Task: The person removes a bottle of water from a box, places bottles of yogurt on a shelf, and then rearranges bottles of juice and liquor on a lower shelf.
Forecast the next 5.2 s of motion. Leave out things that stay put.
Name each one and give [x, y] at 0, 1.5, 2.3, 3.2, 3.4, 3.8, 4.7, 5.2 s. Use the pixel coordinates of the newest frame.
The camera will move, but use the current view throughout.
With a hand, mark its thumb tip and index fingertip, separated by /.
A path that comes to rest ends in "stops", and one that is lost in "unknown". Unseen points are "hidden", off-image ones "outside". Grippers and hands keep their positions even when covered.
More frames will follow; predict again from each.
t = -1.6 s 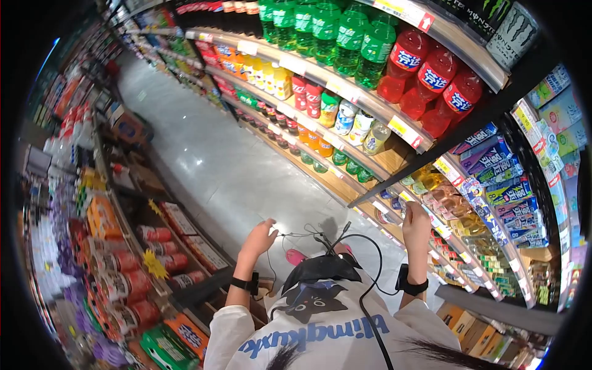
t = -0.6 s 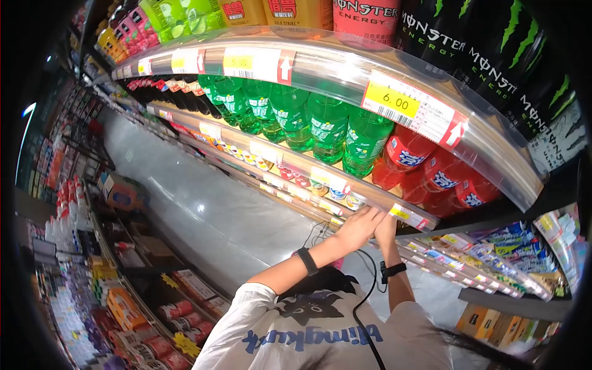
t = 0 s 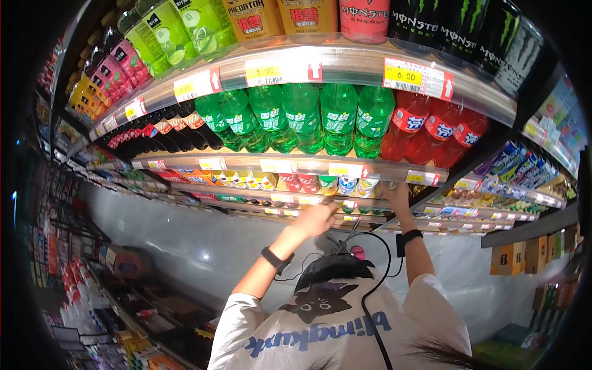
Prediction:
left hand: [334, 219]/[337, 206] [353, 170]/[355, 164] [335, 208]/[342, 200] [302, 210]/[309, 192] [298, 207]/[305, 190] [292, 197]/[298, 180] [303, 185]/[308, 167] [306, 184]/[309, 169]

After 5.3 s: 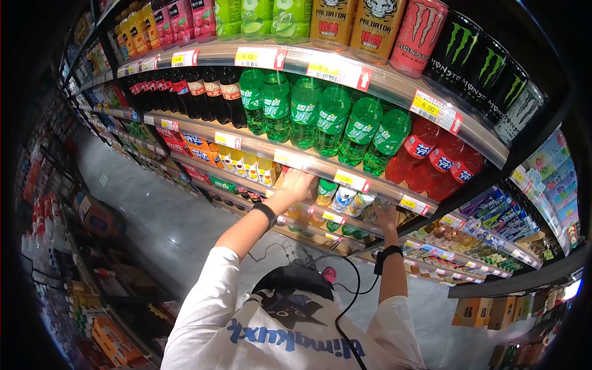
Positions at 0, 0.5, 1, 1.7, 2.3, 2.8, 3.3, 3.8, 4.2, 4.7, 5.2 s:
left hand: [308, 187]/[315, 173] [303, 193]/[314, 174] [288, 203]/[296, 179] [287, 189]/[295, 169] [285, 191]/[295, 170] [289, 192]/[294, 171] [285, 249]/[281, 251] [406, 258]/[404, 255] [452, 275]/[453, 272] [493, 281]/[495, 280] [490, 294]/[490, 292]
right hand: [373, 208]/[380, 201] [376, 204]/[382, 200] [375, 205]/[384, 198] [376, 207]/[386, 198] [374, 206]/[380, 205] [371, 211]/[379, 204] [423, 258]/[426, 250] [482, 310]/[480, 316] [473, 354]/[477, 351] [490, 350]/[490, 351] [481, 365]/[481, 365]

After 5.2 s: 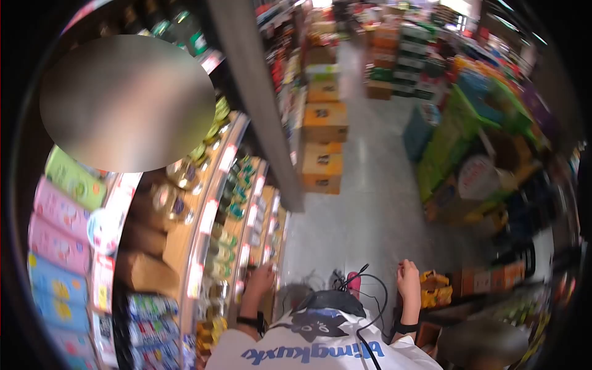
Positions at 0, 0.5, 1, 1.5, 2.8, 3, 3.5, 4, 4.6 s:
left hand: [273, 272]/[272, 266] [303, 333]/[295, 330] [317, 358]/[310, 359] outside [273, 369]/[272, 367] [273, 345]/[272, 344] [274, 301]/[273, 298] [256, 307]/[255, 303] [274, 302]/[262, 302]
right hand: [401, 269]/[402, 267] [366, 227]/[365, 220] [293, 284]/[288, 279] [294, 291]/[287, 286] [293, 319]/[295, 317] [291, 299]/[293, 297] [261, 279]/[257, 273] [260, 282]/[256, 278] [270, 305]/[264, 302]

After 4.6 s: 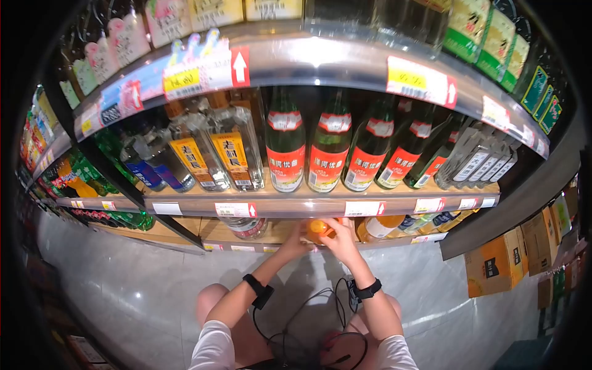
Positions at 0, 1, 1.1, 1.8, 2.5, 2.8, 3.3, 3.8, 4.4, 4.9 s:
large orange juice bottle with yellow cap and orange handle: [320, 231] [303, 228] [301, 228] [298, 225] [296, 222] [292, 226] [293, 223] [297, 221] [287, 223] [279, 225]
left hand: [315, 246]/[312, 221] [308, 243]/[294, 226] [305, 238]/[289, 226] [290, 219]/[286, 214] [289, 225]/[281, 211] [286, 219]/[283, 210] [285, 214]/[282, 206] [296, 224]/[283, 204] [293, 232]/[279, 208] [281, 239]/[269, 215]
right hand: [318, 237]/[321, 222] [294, 229]/[296, 215] [293, 226]/[295, 213] [296, 229]/[298, 213] [291, 226]/[295, 214] [284, 221]/[290, 212] [285, 232]/[290, 219] [293, 229]/[303, 211] [283, 238]/[295, 207] [275, 244]/[285, 205]

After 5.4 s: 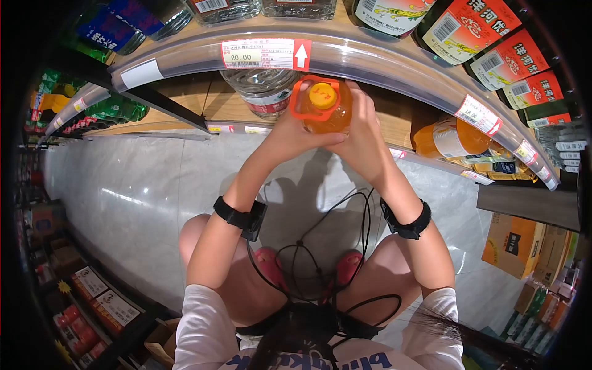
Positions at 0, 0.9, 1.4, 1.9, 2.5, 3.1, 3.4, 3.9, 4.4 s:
large orange juice bottle with yellow cap and orange handle: [326, 109] [360, 116] [381, 114] [381, 115] [399, 107] stops
clear water bottle with green label and green handle: hidden hidden [310, 60] [310, 60] [310, 60] [325, 54] [322, 79] [293, 109] [327, 113]
left hand: [343, 140]/[328, 90] [375, 145]/[364, 95] [403, 118]/[385, 88] [377, 167]/[378, 153] [351, 157]/[353, 150] [346, 164]/[347, 151] [342, 164]/[341, 149] [308, 151]/[304, 133] [320, 148]/[312, 109]
right hand: [323, 137]/[348, 82] [362, 139]/[381, 93] [396, 115]/[427, 84] [403, 105]/[438, 80] [347, 45]/[355, 31] [358, 35]/[373, 18] [345, 72]/[367, 46] [343, 109]/[344, 87] [369, 127]/[363, 101]

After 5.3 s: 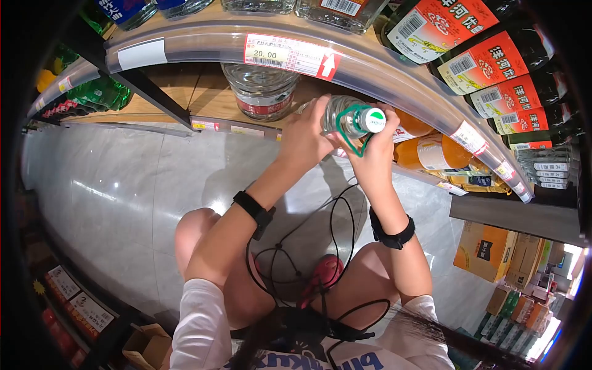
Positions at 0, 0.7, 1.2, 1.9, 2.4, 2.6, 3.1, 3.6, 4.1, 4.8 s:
clear water bottle with green label and green handle: [340, 117] [344, 106] [346, 109] [351, 117] [346, 116] [346, 116] [345, 115] [348, 113] [338, 107] [331, 107]
left hand: [345, 138]/[329, 97] [333, 126]/[324, 85] [337, 132]/[326, 88] [342, 136]/[345, 95] [342, 135]/[348, 94] [338, 137]/[346, 94] [337, 140]/[344, 98] [315, 120]/[331, 95] [310, 115]/[318, 93] [311, 121]/[314, 93]
right hand: [332, 133]/[380, 104] [350, 111]/[366, 97] [356, 109]/[372, 92] [374, 106]/[380, 100] [381, 110]/[391, 101] [378, 107]/[388, 97] [376, 106]/[385, 96] [351, 125]/[368, 110] [339, 112]/[358, 94] [344, 106]/[354, 88]

